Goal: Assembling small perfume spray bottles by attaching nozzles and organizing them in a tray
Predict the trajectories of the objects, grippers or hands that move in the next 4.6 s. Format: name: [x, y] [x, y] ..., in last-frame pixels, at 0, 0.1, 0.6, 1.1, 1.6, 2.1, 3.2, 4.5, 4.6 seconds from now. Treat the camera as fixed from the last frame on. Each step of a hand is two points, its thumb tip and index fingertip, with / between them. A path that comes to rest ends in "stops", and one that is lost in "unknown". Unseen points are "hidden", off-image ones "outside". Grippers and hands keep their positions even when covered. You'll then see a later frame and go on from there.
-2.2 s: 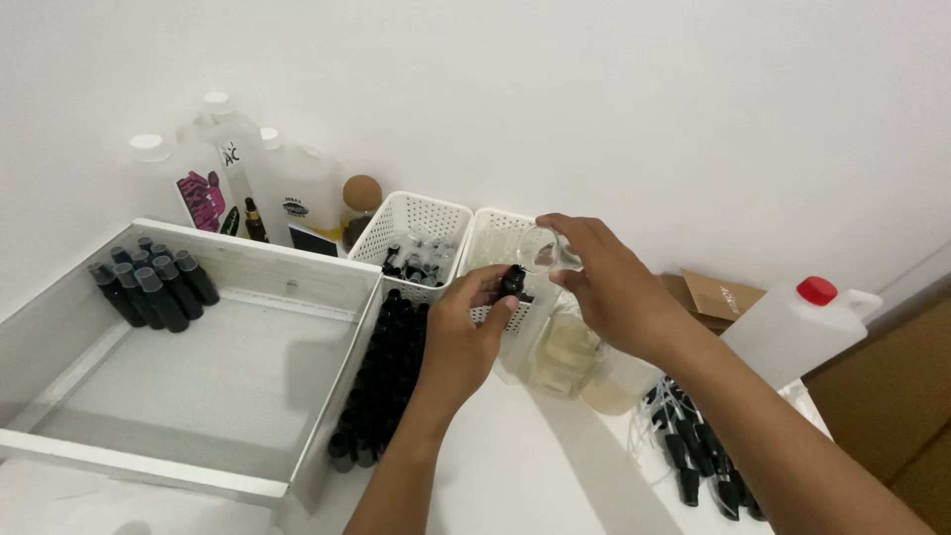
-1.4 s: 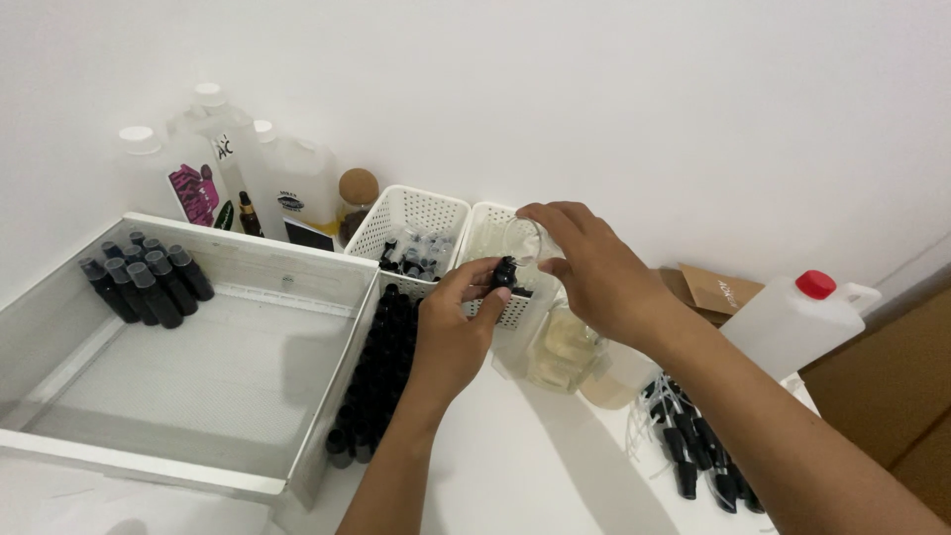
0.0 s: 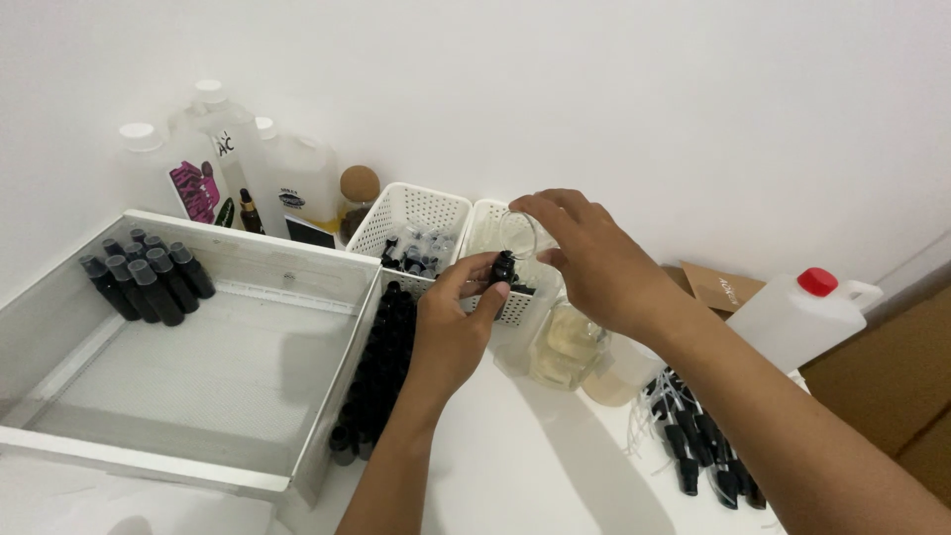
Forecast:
small clear glass beaker: [526, 235] [526, 234] [525, 234] [519, 233] [515, 230] [631, 309] [598, 488] stops
small black perfume bottle: [498, 275] [498, 275] [499, 276] [496, 275] [494, 277] [485, 276] [489, 281] [503, 289] [513, 292]
black spray nozzle with dip tube: hidden hidden hidden hidden hidden hidden [769, 431] [623, 283] [602, 279]
left hand: [503, 286]/[498, 255] [503, 286]/[498, 255] [502, 287]/[498, 258] [502, 286]/[497, 256] [499, 286]/[495, 257] [484, 280]/[483, 250] [491, 282]/[478, 256] [518, 296]/[515, 266] [531, 298]/[533, 269]
right hand: [546, 252]/[518, 207] [546, 255]/[518, 210] [556, 255]/[515, 213] [557, 259]/[513, 219] [569, 257]/[498, 219] [610, 350]/[645, 275] [764, 442]/[755, 413] [620, 292]/[606, 265] [604, 287]/[587, 258]

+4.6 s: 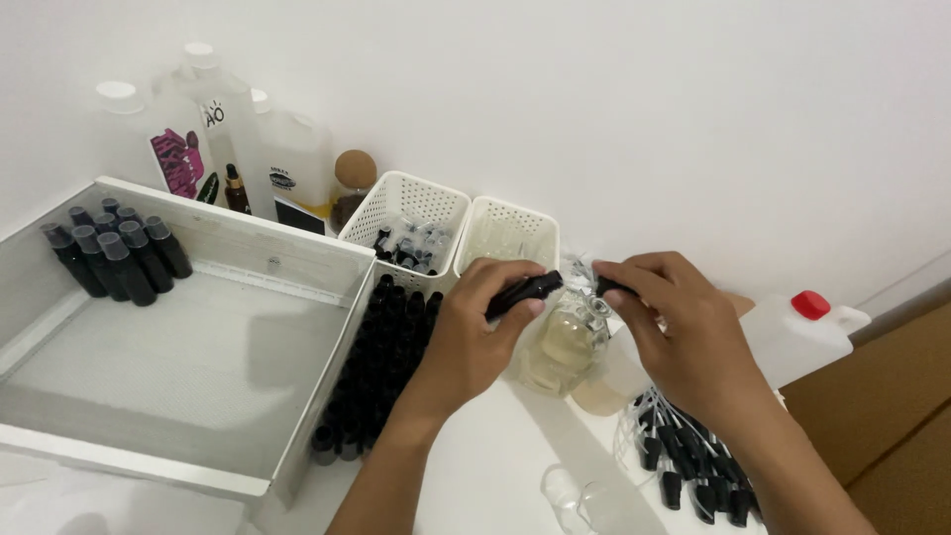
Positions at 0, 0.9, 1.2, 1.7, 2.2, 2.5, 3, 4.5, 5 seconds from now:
small black perfume bottle: [520, 294] [487, 283] [472, 277] [451, 266] [464, 284] [466, 264] [466, 269] [637, 246] [625, 251]
black spray nozzle with dip tube: [612, 287] [521, 259] [504, 252] [493, 225] [486, 226] [490, 221] [495, 233] [613, 192] [599, 195]
left hand: [539, 301]/[542, 271] [519, 281]/[508, 248] [508, 267]/[500, 246] [474, 252]/[474, 234] [468, 256]/[490, 252] [493, 265]/[503, 244] [493, 268]/[484, 244] [389, 235]/[385, 231] [466, 182]/[463, 173]
right hand: [614, 295]/[598, 264] [502, 222]/[547, 269] [494, 220]/[506, 226] [485, 228]/[483, 213] [462, 249]/[451, 243] [480, 237]/[472, 231] [473, 248]/[477, 228] [636, 284]/[610, 267] [620, 283]/[592, 267]

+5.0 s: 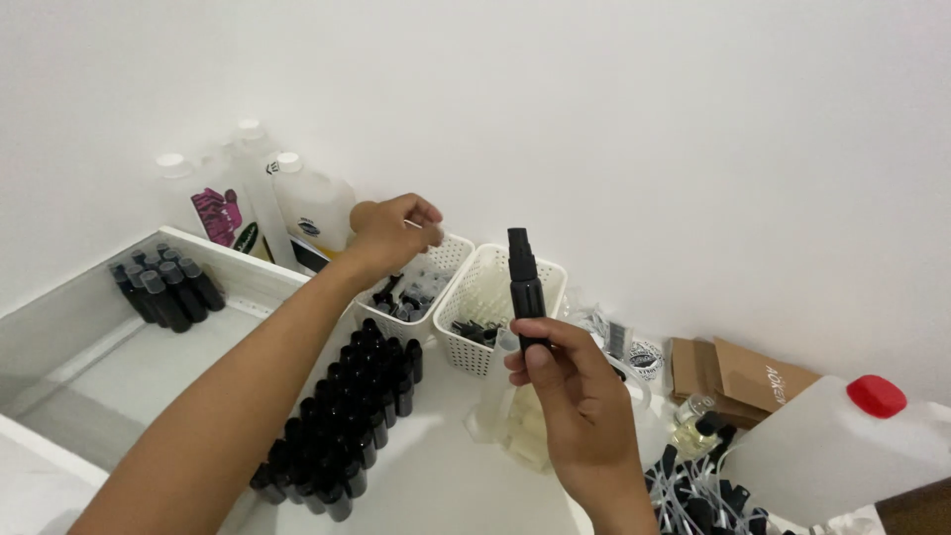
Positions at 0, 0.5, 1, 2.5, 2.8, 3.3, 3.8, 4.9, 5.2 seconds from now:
small black perfume bottle: [529, 315] [474, 320] [416, 348] [217, 298] stops
black spray nozzle with dip tube: [520, 251] [451, 270] [415, 299] hidden hidden hidden hidden hidden hidden
small clear plastic cap: [418, 226] [441, 262] [407, 289] hidden hidden hidden [203, 276] stops
left hand: [440, 235]/[438, 226] [443, 263]/[457, 246] [417, 249]/[445, 286] [208, 289]/[218, 274] [208, 290]/[220, 275] [213, 269]/[219, 247] [486, 438]/[482, 385] [477, 444]/[476, 413] [478, 444]/[475, 415]
right hand: [536, 351]/[519, 330] [487, 367]/[475, 352] [482, 382]/[532, 352] [761, 395]/[739, 359] [748, 392]/[735, 356] [723, 396]/[727, 369] [773, 424]/[775, 394] [526, 416]/[595, 375] [510, 439]/[571, 420]

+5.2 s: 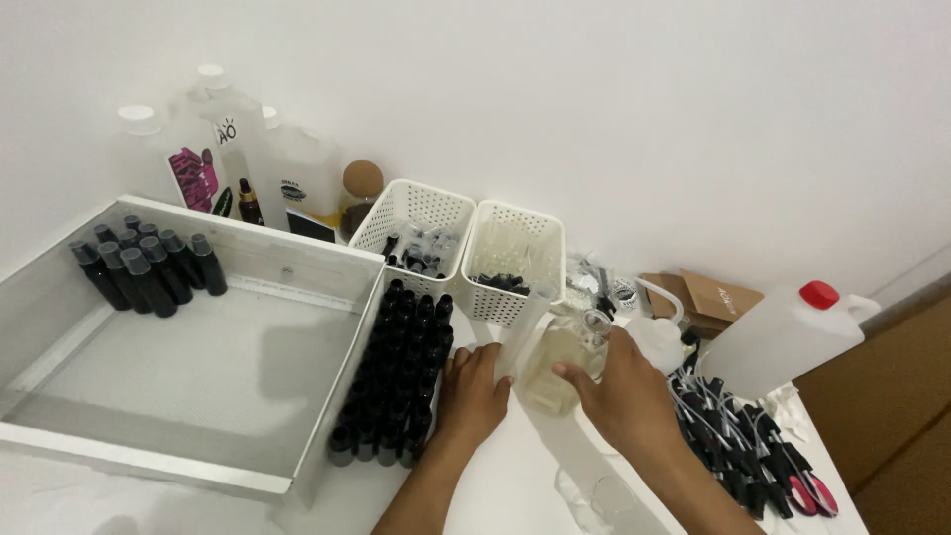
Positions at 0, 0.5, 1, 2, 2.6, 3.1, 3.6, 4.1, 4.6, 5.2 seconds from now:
glass bottle of pale yellow liquid: [565, 366] [562, 375] [597, 372] [612, 371] [627, 364] stops
right hand: [560, 365]/[604, 343] [534, 391]/[598, 357] [577, 382]/[661, 321] [572, 377]/[581, 305] [583, 369]/[581, 295] [594, 365]/[574, 287] stops

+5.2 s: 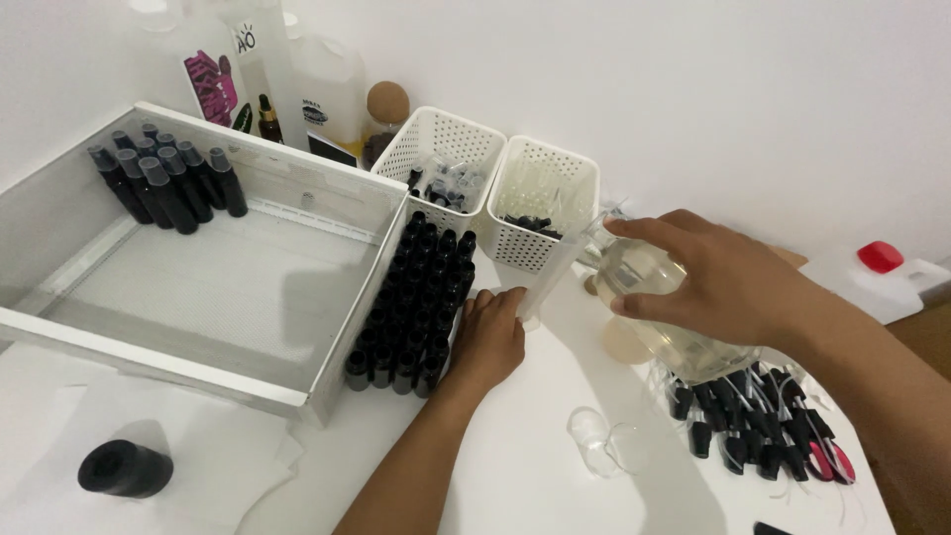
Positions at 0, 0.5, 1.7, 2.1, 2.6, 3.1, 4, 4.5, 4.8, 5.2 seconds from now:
glass bottle of pale yellow liquid: [667, 305] [664, 305] [668, 305] [669, 305] [668, 304] [670, 304] [668, 306] [663, 306] [658, 305] [613, 315]
right hand: [624, 307]/[610, 224] [624, 307]/[611, 227] [625, 307]/[612, 226] [624, 306]/[610, 227] [625, 305]/[610, 225] [625, 308]/[610, 224] [624, 309]/[609, 226] [623, 307]/[611, 226] [622, 308]/[610, 226] [584, 332]/[612, 257]

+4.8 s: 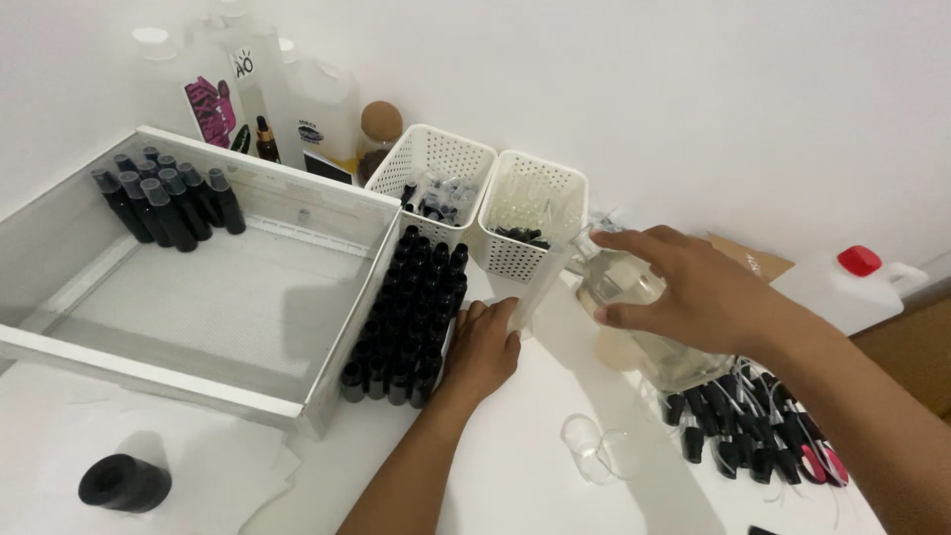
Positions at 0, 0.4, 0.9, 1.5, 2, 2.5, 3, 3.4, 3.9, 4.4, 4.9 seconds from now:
glass bottle of pale yellow liquid: [643, 314] [601, 324] [579, 314] [583, 297] [584, 297] [591, 298] stops
plastic squeeze wash bottle with bent spout: [621, 346] [621, 346] [621, 346] [621, 346] [621, 346] [621, 346] [659, 318] [677, 344] [650, 348] stops
right hand: [606, 317]/[594, 238] [572, 341]/[597, 268] [563, 320]/[619, 274] [577, 316]/[622, 255] [590, 312]/[632, 248] [725, 305]/[721, 311] [622, 341]/[670, 318] [658, 366]/[713, 324] [631, 381]/[677, 337] [632, 376]/[683, 333] [637, 375]/[686, 334]

